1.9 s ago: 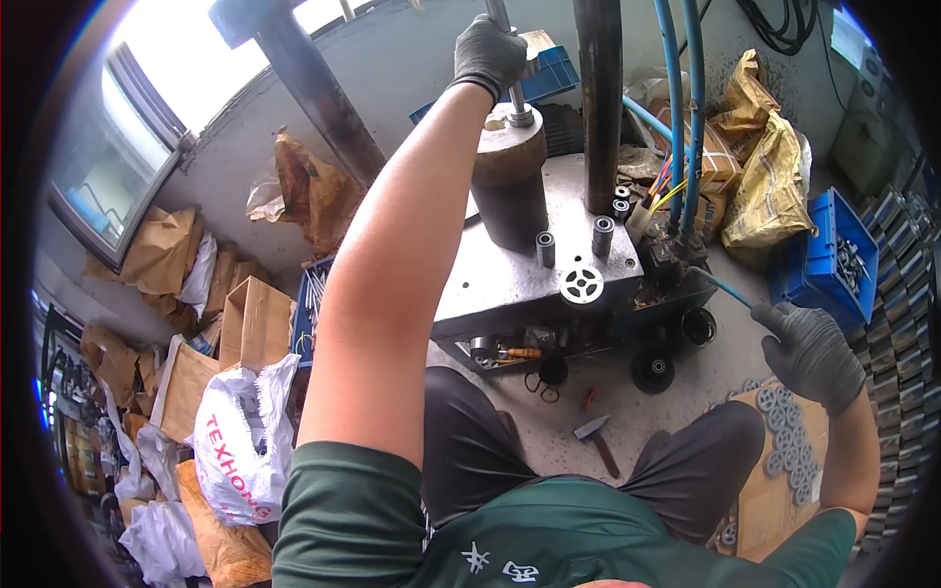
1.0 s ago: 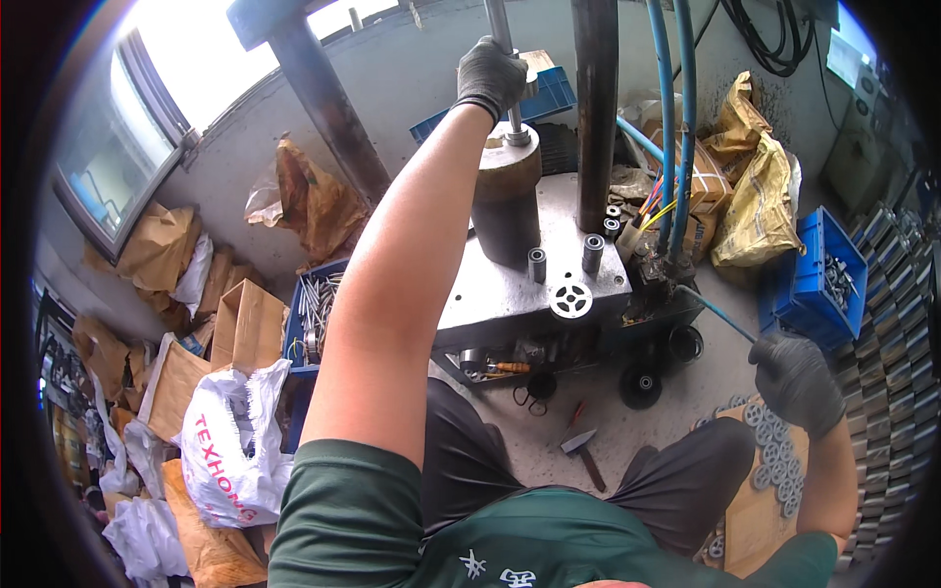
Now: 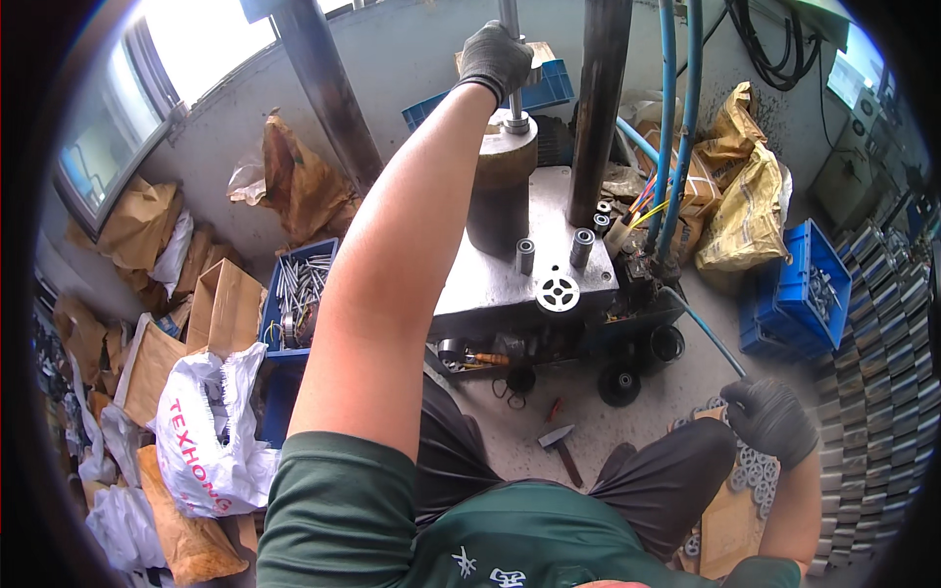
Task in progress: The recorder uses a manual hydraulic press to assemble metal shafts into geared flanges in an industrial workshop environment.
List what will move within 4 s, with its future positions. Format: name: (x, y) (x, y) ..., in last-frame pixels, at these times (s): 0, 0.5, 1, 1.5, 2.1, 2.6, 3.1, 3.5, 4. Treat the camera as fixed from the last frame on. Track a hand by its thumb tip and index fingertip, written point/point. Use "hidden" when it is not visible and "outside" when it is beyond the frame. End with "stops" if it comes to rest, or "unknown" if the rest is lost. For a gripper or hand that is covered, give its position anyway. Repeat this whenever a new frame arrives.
blue press lever with ball knob: (715, 341) (711, 334) (726, 270) (711, 329) (713, 344) (710, 336) (713, 336) (730, 282) (728, 250)
steel shaft with fitted flange: (515, 97) (512, 97) (516, 99) (516, 98) (514, 98) (512, 97) (515, 98) (512, 100) (507, 115)
long steel sleeve tube: (509, 15) (504, 27) (513, 27) (509, 12) (507, 10) (506, 15) (509, 19) (508, 22) (512, 59)
left hand: (524, 46)/(510, 43) (517, 43)/(505, 46) (520, 45)/(510, 44) (528, 56)/(511, 47) (526, 53)/(511, 49) (525, 51)/(511, 48) (525, 53)/(512, 50) (524, 52)/(510, 50) (533, 88)/(524, 80)
right hand: (735, 410)/(728, 396) (740, 391)/(735, 378) (771, 201)/(771, 184) (743, 386)/(735, 365) (731, 411)/(728, 407) (734, 404)/(730, 393) (735, 400)/(729, 387) (777, 224)/(776, 214) (756, 164)/(759, 165)

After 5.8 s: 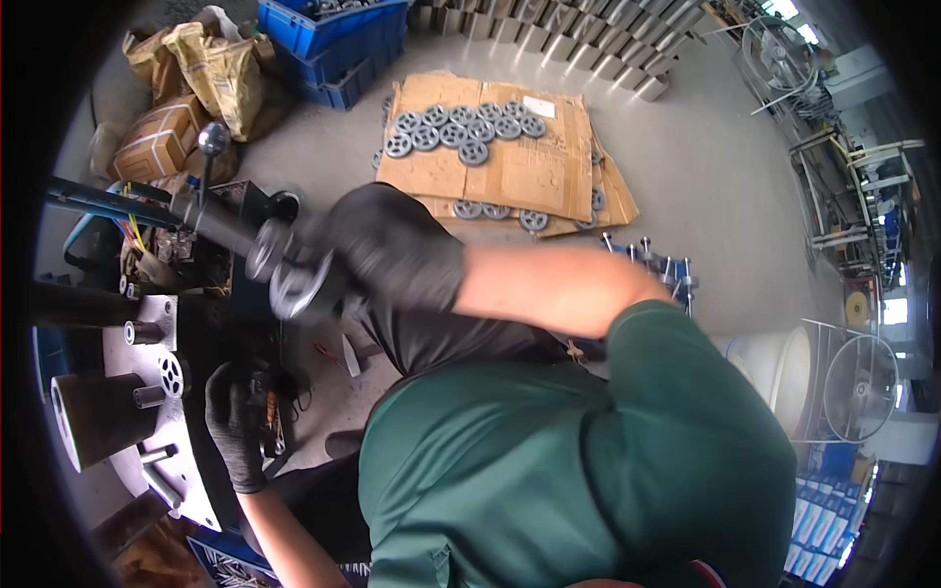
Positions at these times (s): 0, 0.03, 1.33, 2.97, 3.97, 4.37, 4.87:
steel shaft with fitted flange: (265, 253) (282, 225) (665, 317) hidden hidden hidden hidden
left hand: (241, 385)/(234, 366) (246, 385)/(240, 368) (313, 416)/(317, 393) unknown
right hand: (304, 249)/(285, 284) (340, 221)/(310, 244) (703, 317)/(702, 325) (245, 318)/(251, 323) (270, 286)/(260, 286) (286, 246)/(279, 251) (285, 232)/(280, 230)

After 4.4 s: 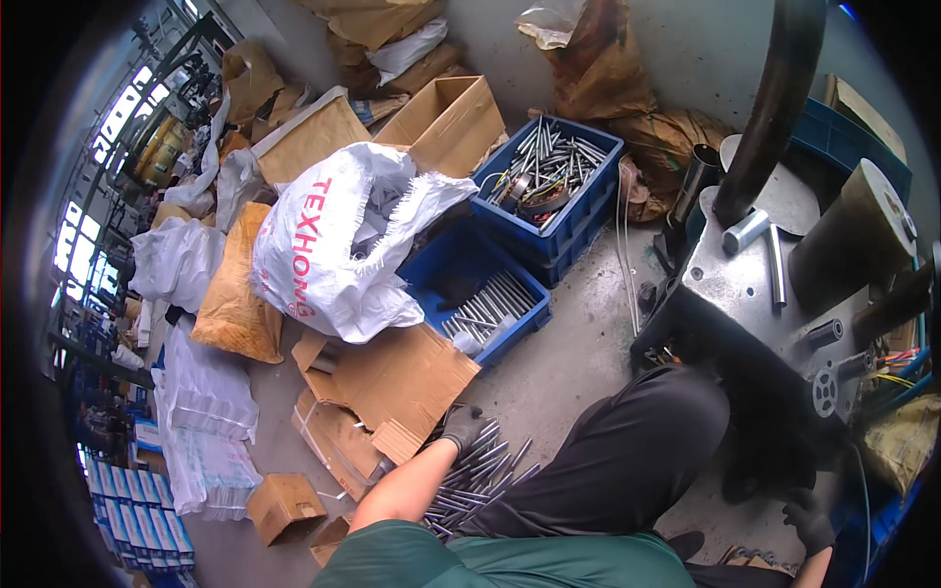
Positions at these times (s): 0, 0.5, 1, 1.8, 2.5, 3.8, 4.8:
steel shaft: hidden hidden (471, 414) (829, 292) (833, 407) (864, 398) (840, 476)
round slotted metal flange: (825, 392) (825, 392) (825, 392) (825, 392) (825, 392) (813, 389) (785, 470)
small ring bearing: hidden hidden hidden (857, 357) (863, 385) (875, 402) (832, 424)
left hand: (484, 417)/(478, 412) (464, 408)/(456, 403) (485, 417)/(481, 416) (841, 345)/(838, 322) (803, 428)/(798, 420) (800, 410)/(793, 366) (781, 492)/(806, 428)
right hand: (790, 508)/(790, 492) (796, 503)/(798, 491) (788, 500)/(789, 490) (847, 400)/(861, 376) (865, 392)/(867, 374) (879, 384)/(869, 379) (838, 458)/(840, 449)

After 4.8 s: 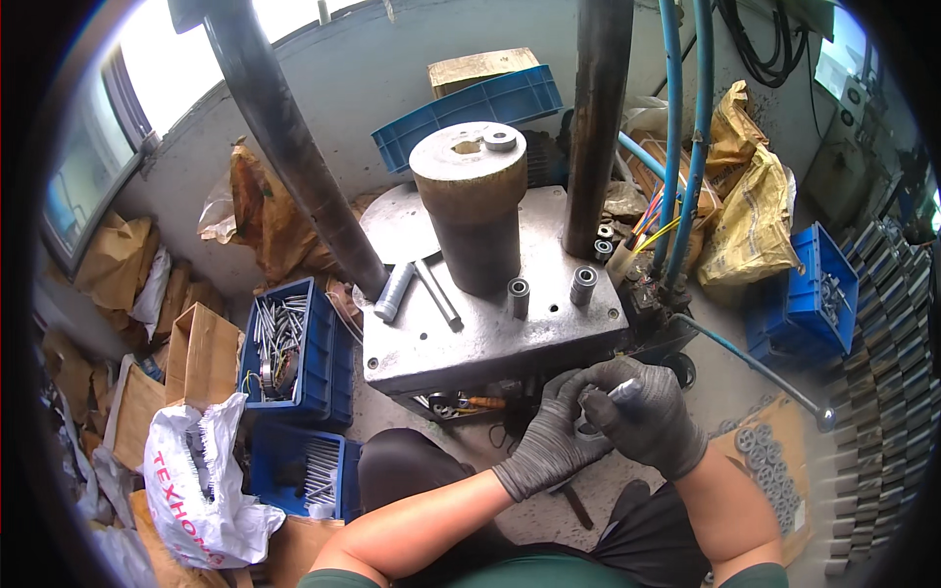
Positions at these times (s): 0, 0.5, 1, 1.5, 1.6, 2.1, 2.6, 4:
blue press lever with ball knob: (753, 360) (753, 360) (753, 360) (753, 360) (753, 360) (753, 360) (753, 360) (727, 347)
long steel sleeve tube: (438, 295) (438, 295) (438, 295) (435, 290) (437, 290) (421, 281) (316, 69) (449, 46)
steel shaft: (612, 403) (575, 382) (499, 383) (479, 364) (481, 361) (471, 358) (400, 123) (458, 122)
round slotted metal flange: (585, 423) (565, 431) (525, 415) (502, 386) (502, 384) (492, 379) (428, 147) (464, 149)
small ring bearing: (590, 355) (570, 387) (487, 366) (467, 344) (470, 341) (462, 344) (378, 107) (456, 97)
left hand: (611, 433)/(585, 370) (583, 444)/(569, 397) (504, 380)/(530, 389) (489, 361)/(505, 365) (492, 358)/(504, 364) (494, 372)/(493, 371) (426, 126)/(419, 114) (481, 117)/(465, 101)
right hand: (586, 397)/(588, 384) (565, 410)/(571, 377) (588, 431)/(598, 385) (600, 422)/(602, 394) (605, 422)/(606, 396) (614, 418)/(612, 393) (611, 416)/(607, 386) (743, 414)/(745, 369)

